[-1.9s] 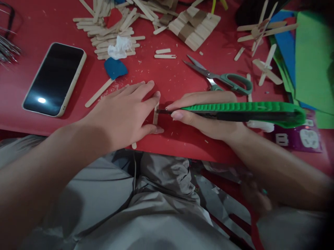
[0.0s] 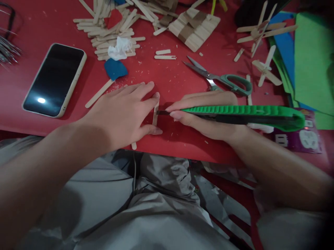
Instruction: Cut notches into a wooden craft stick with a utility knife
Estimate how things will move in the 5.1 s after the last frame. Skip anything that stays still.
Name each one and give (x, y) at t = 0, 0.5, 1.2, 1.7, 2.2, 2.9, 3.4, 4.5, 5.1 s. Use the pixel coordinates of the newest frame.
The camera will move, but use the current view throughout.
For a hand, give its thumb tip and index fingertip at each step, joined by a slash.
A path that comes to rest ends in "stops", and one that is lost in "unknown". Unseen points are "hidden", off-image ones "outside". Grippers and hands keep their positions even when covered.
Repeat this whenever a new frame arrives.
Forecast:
green utility knife: (230, 114) (229, 111) (231, 115) (243, 115) (233, 100) (248, 86) (230, 85) (210, 97) (213, 98)
short wooden craft stick: (156, 115) (156, 114) (156, 114) (157, 113) (155, 112) (155, 107) (153, 107) (152, 111) (152, 110)
left hand: (155, 125)/(161, 102) (153, 124)/(159, 102) (149, 123)/(156, 100) (152, 126)/(161, 97) (155, 129)/(160, 101) (155, 126)/(154, 95) (156, 129)/(152, 95) (157, 128)/(151, 106) (156, 125)/(157, 105)
right hand: (169, 112)/(164, 111) (166, 112)/(165, 109) (170, 112)/(164, 117) (174, 110)/(172, 112) (196, 99)/(180, 103) (207, 83)/(205, 93) (211, 78)/(220, 88) (194, 92)/(198, 98) (191, 91)/(201, 105)

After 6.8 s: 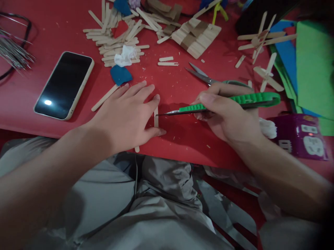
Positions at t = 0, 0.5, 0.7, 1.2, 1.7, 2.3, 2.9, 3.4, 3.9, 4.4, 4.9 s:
green utility knife: (217, 106) (217, 106) (218, 106) (218, 106) (218, 106) (220, 105) (221, 103) (223, 123) (217, 132) (209, 142) (219, 144)
left hand: (156, 127)/(157, 99) (154, 128)/(159, 102) (153, 128)/(156, 100) (154, 127)/(156, 100) (155, 127)/(156, 100) (155, 128)/(157, 101) (164, 121)/(152, 104) (165, 120)/(152, 102) (164, 119)/(152, 101) (160, 120)/(150, 102) (162, 122)/(150, 103)

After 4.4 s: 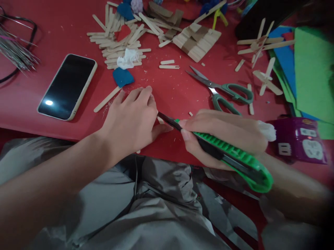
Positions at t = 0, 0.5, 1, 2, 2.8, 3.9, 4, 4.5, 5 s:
green utility knife: (210, 144) (219, 146) (214, 135) (208, 144) (207, 150) (205, 153) (207, 152) (211, 147) (223, 147)
left hand: (161, 122)/(151, 103) (163, 123)/(152, 104) (162, 123)/(157, 107) (159, 121)/(155, 107) (161, 121)/(155, 105) (161, 122)/(152, 99) (160, 122)/(152, 100) stops
right hand: (186, 128)/(180, 139) (189, 130)/(186, 140) (186, 123)/(183, 127) (181, 130)/(178, 143) (184, 132)/(179, 147) (182, 136)/(179, 153) (185, 134)/(179, 146) (183, 131)/(177, 141) (189, 126)/(188, 130)

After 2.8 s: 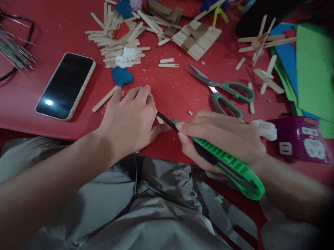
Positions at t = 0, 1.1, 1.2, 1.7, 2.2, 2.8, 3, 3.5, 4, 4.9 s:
green utility knife: (207, 149) (204, 153) (206, 152) (211, 146) (223, 147) (210, 146) (209, 148) (207, 152) (212, 148) (207, 148)
right hand: (183, 131)/(178, 147) (181, 135)/(178, 152) (184, 133)/(178, 146) (182, 131)/(176, 140) (188, 125)/(187, 130) (183, 128)/(177, 141) (185, 130)/(180, 142) (183, 133)/(180, 147) (186, 129)/(181, 140) (181, 130)/(176, 141)

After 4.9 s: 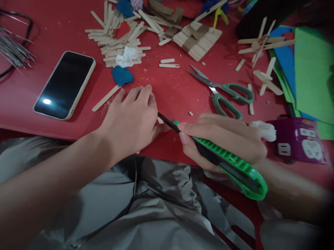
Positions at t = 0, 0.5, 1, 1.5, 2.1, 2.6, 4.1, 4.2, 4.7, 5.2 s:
green utility knife: (209, 149) (205, 153) (203, 155) (210, 154) (211, 140) (202, 138) (193, 151) (193, 151) (193, 151) (192, 155)
short wooden craft stick: (159, 119) (160, 120) (160, 120) (160, 120) (152, 117) stops
left hand: (161, 121)/(154, 101) (156, 119)/(150, 99) (158, 120)/(155, 101) (160, 121)/(152, 98) (143, 130)/(159, 103) (139, 127)/(154, 113) (149, 129)/(163, 111) (149, 129)/(162, 110) (150, 129)/(161, 110) (152, 129)/(161, 108)
right hand: (182, 131)/(177, 141) (183, 133)/(178, 147) (182, 136)/(175, 149) (184, 133)/(179, 146) (181, 132)/(176, 130) (173, 133)/(167, 136) (171, 139)/(163, 142) stops

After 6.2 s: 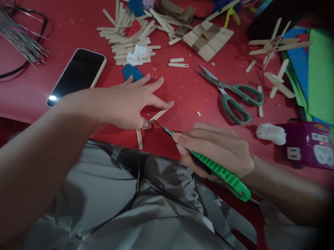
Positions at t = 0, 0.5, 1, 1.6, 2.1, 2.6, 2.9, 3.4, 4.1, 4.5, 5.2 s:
green utility knife: (201, 160) (199, 157) (204, 153) (202, 160) (202, 161) (201, 161) (208, 159) (204, 152) (204, 154) (205, 156) (206, 145)
right hand: (180, 141)/(171, 146) (182, 142)/(171, 146) (180, 137)/(174, 137) (180, 141)/(169, 145) (183, 142)/(172, 146) (184, 144)/(172, 148) (186, 142)/(176, 148) (181, 138)/(174, 138) (182, 137)/(172, 140) (182, 138)/(171, 141) (182, 132)/(172, 136)

